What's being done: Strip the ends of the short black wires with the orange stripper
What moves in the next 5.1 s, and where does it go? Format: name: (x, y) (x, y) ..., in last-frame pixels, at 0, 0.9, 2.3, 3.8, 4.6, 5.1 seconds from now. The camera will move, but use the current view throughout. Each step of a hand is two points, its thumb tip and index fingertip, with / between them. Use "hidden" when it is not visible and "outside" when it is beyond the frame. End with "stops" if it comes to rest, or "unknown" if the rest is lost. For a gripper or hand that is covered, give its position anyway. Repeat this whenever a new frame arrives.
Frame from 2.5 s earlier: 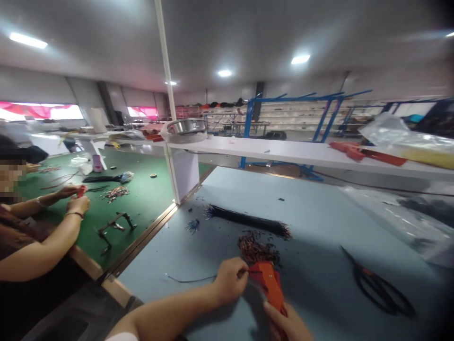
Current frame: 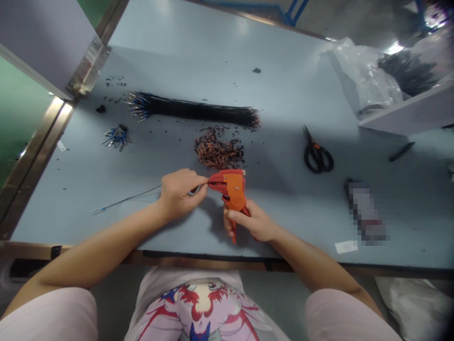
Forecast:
left hand: (206, 183)/(207, 187) (206, 185)/(206, 189) (194, 169)/(201, 164) (206, 182)/(208, 186) (207, 185)/(210, 187) (206, 182)/(209, 183)
right hand: (226, 214)/(230, 224) (229, 211)/(235, 223) (231, 205)/(224, 203) (231, 219)/(224, 216) (228, 215)/(232, 224) (239, 212)/(224, 210)

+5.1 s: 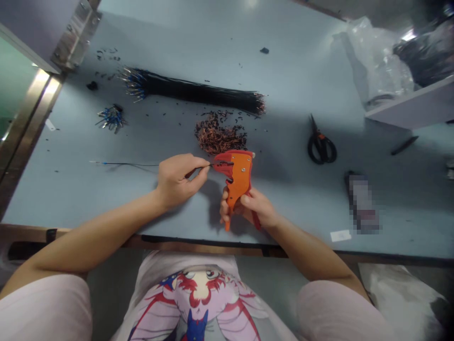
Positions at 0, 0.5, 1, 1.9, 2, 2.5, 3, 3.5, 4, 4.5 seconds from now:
orange wire stripper: (240, 180) (239, 178) (237, 180) (218, 203) (218, 203) (218, 203) (218, 203) (218, 203) (218, 203) (208, 204)
short black wire with blue tip: (156, 165) (156, 163) (124, 161) (169, 170) (168, 171) (159, 164) (159, 165) (164, 168) (167, 170) (128, 160)
left hand: (207, 167)/(210, 169) (207, 166)/(210, 169) (171, 130)/(172, 138) (219, 193)/(217, 192) (221, 196)/(215, 195) (210, 183)/(209, 184) (211, 181)/(209, 182) (216, 189)/(211, 190) (218, 192)/(212, 192) (184, 144)/(187, 145)
right hand: (242, 198)/(225, 197) (246, 194)/(225, 195) (234, 202)/(228, 184) (234, 192)/(229, 184) (235, 191)/(227, 191) (254, 174)/(245, 160) (243, 178)/(235, 176) (233, 190)/(231, 177) (239, 194)/(234, 195) (214, 222)/(217, 191)

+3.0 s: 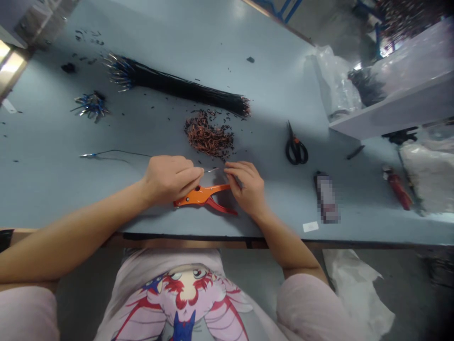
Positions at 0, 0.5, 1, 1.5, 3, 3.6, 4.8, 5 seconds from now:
orange wire stripper: (204, 195) (204, 195) (204, 195) (198, 196) (223, 174) stops
short black wire with blue tip: (148, 156) (152, 160) (156, 162) (113, 148) (153, 182) (156, 185) stops
left hand: (200, 175)/(198, 176) (205, 183)/(200, 184) (207, 185)/(201, 185) (175, 136)/(178, 137) (204, 164)/(202, 166) (210, 176)/(213, 175) (210, 180)/(216, 179) (210, 181)/(216, 179)
right hand: (230, 174)/(223, 172) (221, 185)/(220, 172) (227, 188)/(222, 189) (202, 216)/(206, 186) (228, 183)/(213, 180) (230, 184)/(213, 186) (228, 183)/(217, 193) (227, 184)/(218, 194)

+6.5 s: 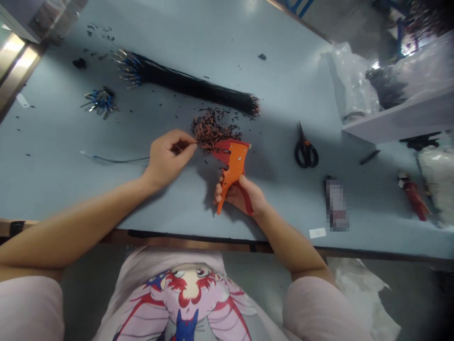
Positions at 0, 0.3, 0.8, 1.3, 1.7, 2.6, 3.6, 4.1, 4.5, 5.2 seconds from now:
short black wire with blue tip: (144, 159) (142, 170) (143, 162) (147, 159) (150, 160) (149, 161) (153, 160) (153, 158) (153, 157) (154, 164)
left hand: (194, 145)/(194, 146) (194, 147)/(194, 147) (194, 146)/(196, 147) (199, 151)/(201, 153) (202, 155)/(204, 157) (201, 155)/(202, 157) (203, 159)/(205, 161) (203, 158)/(204, 158) (204, 161)/(205, 163) (205, 166)/(207, 170)
right hand: (239, 174)/(221, 180) (242, 173)/(223, 179) (243, 171)/(226, 180) (239, 177)/(221, 184) (237, 180)/(219, 187) (237, 182)/(220, 188) (236, 182)/(219, 188) (235, 183)/(221, 190) (225, 192)/(221, 194) (228, 193)/(234, 204)

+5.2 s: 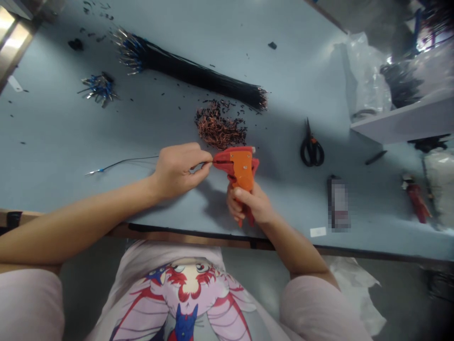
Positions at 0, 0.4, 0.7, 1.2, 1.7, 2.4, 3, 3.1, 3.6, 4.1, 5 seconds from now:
orange wire stripper: (243, 175) (257, 165) (243, 169) (241, 174) (240, 176) (240, 177) (242, 177) (243, 178) (244, 174) (243, 168) (240, 170)
left hand: (209, 161)/(211, 165) (204, 152)/(206, 157) (203, 150)/(203, 153) (209, 158)/(211, 160) (208, 160)/(210, 163) (208, 160)/(209, 163) (208, 161)/(210, 165) (208, 162)/(211, 164) (209, 159)/(209, 164) (205, 155)/(208, 157) (207, 157)/(209, 159)
right hand: (232, 190)/(237, 202) (248, 176)/(244, 185) (239, 183)/(229, 186) (236, 192)/(223, 194) (234, 194)/(223, 196) (233, 194)/(224, 199) (233, 195)/(231, 201) (233, 196)/(231, 201) (238, 187)/(236, 198) (241, 181)/(229, 186) (237, 185)/(224, 188)

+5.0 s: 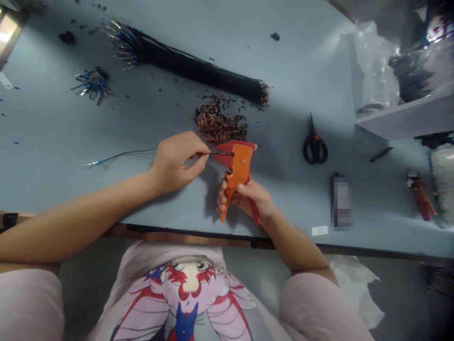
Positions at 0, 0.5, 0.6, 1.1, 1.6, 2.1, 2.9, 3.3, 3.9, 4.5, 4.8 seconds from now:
orange wire stripper: (240, 170) (228, 174) (235, 169) (236, 170) (240, 170) (241, 175) (241, 177) (241, 177) (242, 178) (245, 179) (246, 175)
short black wire with blue tip: (153, 150) (151, 152) (151, 152) (149, 156) (151, 153) (153, 156) stops
left hand: (206, 156)/(208, 158) (203, 154)/(206, 156) (203, 153)/(206, 157) (203, 153)/(205, 156) (204, 153)/(206, 156) (207, 159)/(210, 161) (207, 160)/(210, 164) (207, 161)/(209, 165) (207, 162)/(209, 165) (209, 163)/(210, 169) (208, 159)/(211, 164)
right hand: (237, 185)/(224, 188) (230, 184)/(218, 186) (235, 180)/(224, 179) (240, 180)/(229, 183) (233, 193)/(224, 184) (234, 204)/(224, 193) (234, 201)/(223, 196) (233, 198)/(226, 198) (230, 203)/(229, 202) (232, 200)/(238, 206) (244, 200)/(232, 198)

